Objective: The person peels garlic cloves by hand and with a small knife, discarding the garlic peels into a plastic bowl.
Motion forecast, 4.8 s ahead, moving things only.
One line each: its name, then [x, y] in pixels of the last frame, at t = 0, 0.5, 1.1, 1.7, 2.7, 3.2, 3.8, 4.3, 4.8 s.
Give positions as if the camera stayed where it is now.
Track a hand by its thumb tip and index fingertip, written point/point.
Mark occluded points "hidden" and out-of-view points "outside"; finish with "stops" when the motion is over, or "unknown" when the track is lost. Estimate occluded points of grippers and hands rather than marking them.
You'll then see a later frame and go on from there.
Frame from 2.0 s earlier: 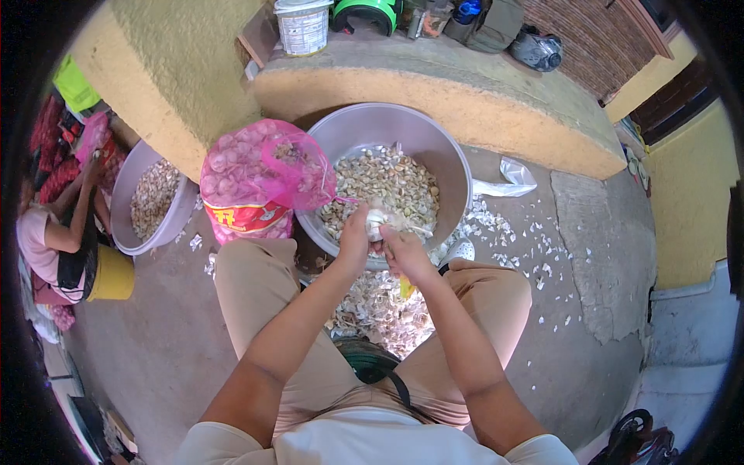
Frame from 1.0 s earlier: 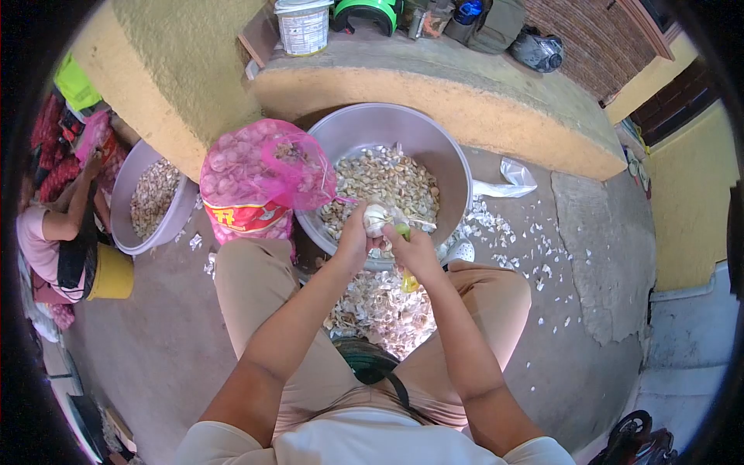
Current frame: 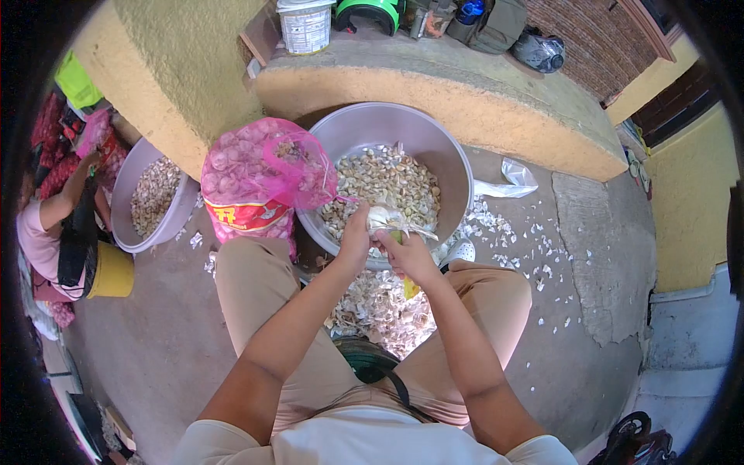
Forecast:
left hand: [363, 201]/[386, 214] [360, 204]/[385, 211] [358, 201]/[381, 204] [358, 202]/[382, 206] [357, 206]/[378, 208] [364, 202]/[383, 208] [374, 203]/[385, 214] [369, 207]/[368, 201] [370, 206]/[382, 207]
right hand: [379, 235]/[387, 255] [376, 236]/[383, 256] [377, 231]/[384, 251] [377, 233]/[382, 249] [374, 237]/[379, 234] [385, 227]/[384, 237] [382, 232]/[387, 239] [390, 224]/[389, 235] [394, 224]/[396, 237]

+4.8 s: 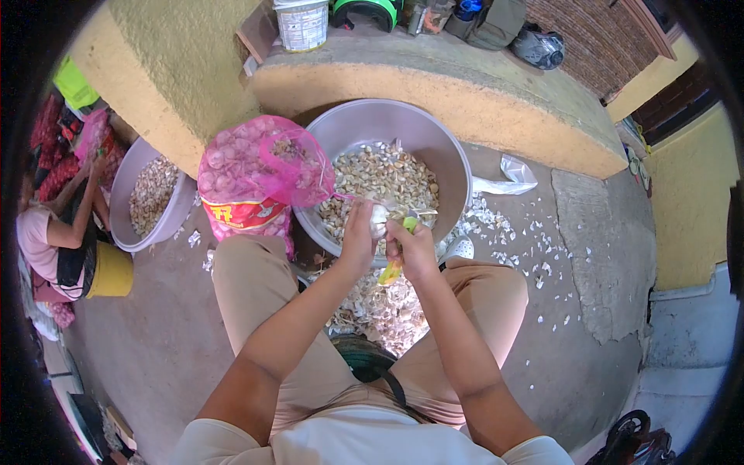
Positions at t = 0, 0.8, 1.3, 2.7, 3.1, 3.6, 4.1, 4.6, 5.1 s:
white garlic bulb: [378, 219] [370, 211] [383, 214] [382, 209] [384, 214] [379, 212] [396, 221] [396, 236] [396, 251]
small yellow-green knife: [403, 239] [390, 242] [400, 242] [415, 231] [415, 231] [409, 230] [424, 236] [420, 238] [416, 248]
left hand: [366, 204]/[378, 205] [359, 191]/[378, 196] [377, 197]/[387, 207] [375, 204]/[365, 189] [385, 209]/[378, 198] [359, 203]/[359, 194] [389, 211]/[391, 208] [401, 237]/[391, 225] [404, 237]/[394, 230]
right hand: [390, 222]/[392, 236] [374, 231]/[374, 240] [383, 229]/[386, 243] [396, 219]/[403, 212] [401, 219]/[406, 217] [396, 219]/[397, 225] [413, 208]/[409, 217] [403, 216]/[404, 233] [401, 221]/[402, 241]

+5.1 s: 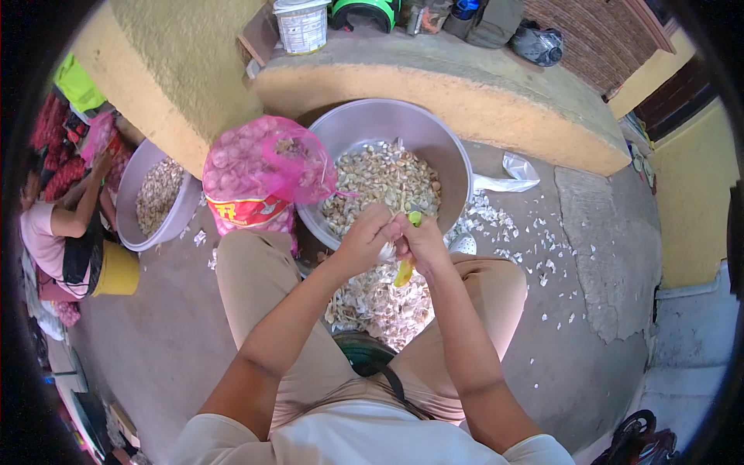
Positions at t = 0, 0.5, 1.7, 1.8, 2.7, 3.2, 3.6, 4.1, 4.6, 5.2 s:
white garlic bulb: [391, 242] [408, 218] [389, 235] [390, 237] [396, 220] [412, 213] [404, 213] stops
small yellow-green knife: [410, 238] [435, 230] [415, 236] [414, 236] [428, 229] [442, 226] [433, 228] [417, 233] stops
left hand: [398, 228]/[390, 221] [368, 257]/[362, 247] [391, 238]/[390, 233] [390, 239]/[391, 237] [383, 209]/[387, 211] [376, 230]/[368, 227] [393, 233]/[384, 220] [388, 226]/[390, 216] [391, 219]/[390, 209] [394, 222]/[394, 217]
right hand: [395, 212]/[397, 232] [441, 193]/[435, 218] [394, 218]/[399, 234] [393, 219]/[397, 235] [420, 198]/[419, 216] [441, 194]/[438, 210] [425, 198]/[423, 215] [407, 205]/[402, 221] [419, 199]/[414, 213] [411, 202]/[407, 212]

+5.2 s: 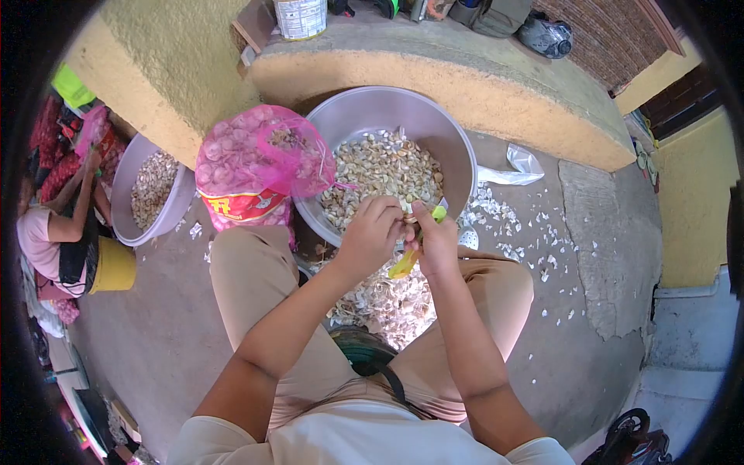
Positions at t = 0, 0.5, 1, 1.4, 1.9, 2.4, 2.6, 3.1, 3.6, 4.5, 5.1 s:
white garlic bulb: [402, 214] [403, 216] [397, 218] [396, 217] [408, 216] [400, 220] [396, 223] [380, 206] [385, 213] [373, 208] [377, 220]
small yellow-green knife: [424, 235] [429, 235] [423, 237] [420, 238] [436, 235] [437, 234] [435, 234] [428, 243] [411, 231] [383, 245] [408, 232]
left hand: [397, 224]/[398, 218] [400, 221]/[397, 214] [395, 230]/[388, 220] [392, 225]/[383, 223] [388, 214]/[381, 221] [396, 223]/[400, 207] [397, 236]/[398, 208] [393, 231]/[380, 189] [396, 235]/[388, 190] [358, 186]/[362, 180] [367, 191]/[383, 205]
right hand: [416, 203]/[412, 213] [425, 202]/[419, 214] [411, 207]/[409, 224] [407, 207]/[405, 225] [432, 200]/[429, 216] [420, 211]/[425, 226] [417, 214]/[422, 227] [414, 218]/[413, 230] [393, 228]/[402, 217] [368, 247]/[389, 249] [386, 220]/[389, 222]

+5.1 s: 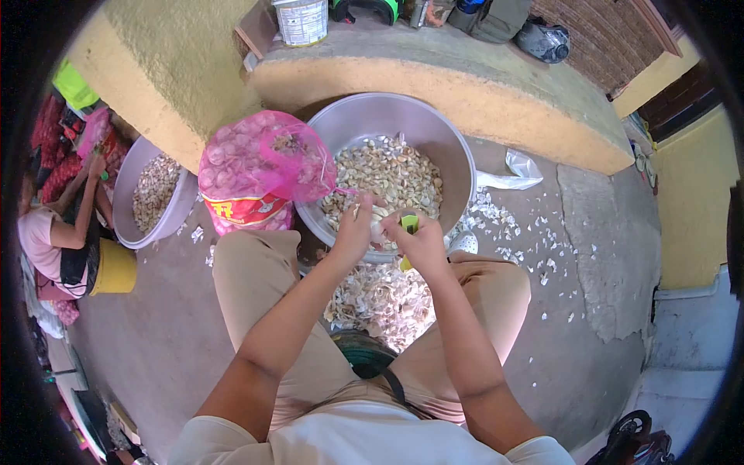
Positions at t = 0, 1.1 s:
white garlic bulb: [378, 223] [414, 219]
small yellow-green knife: [408, 235] [443, 230]
left hand: [367, 196]/[384, 209] [398, 217]/[391, 187]
right hand: [386, 223]/[389, 225] [439, 197]/[430, 211]

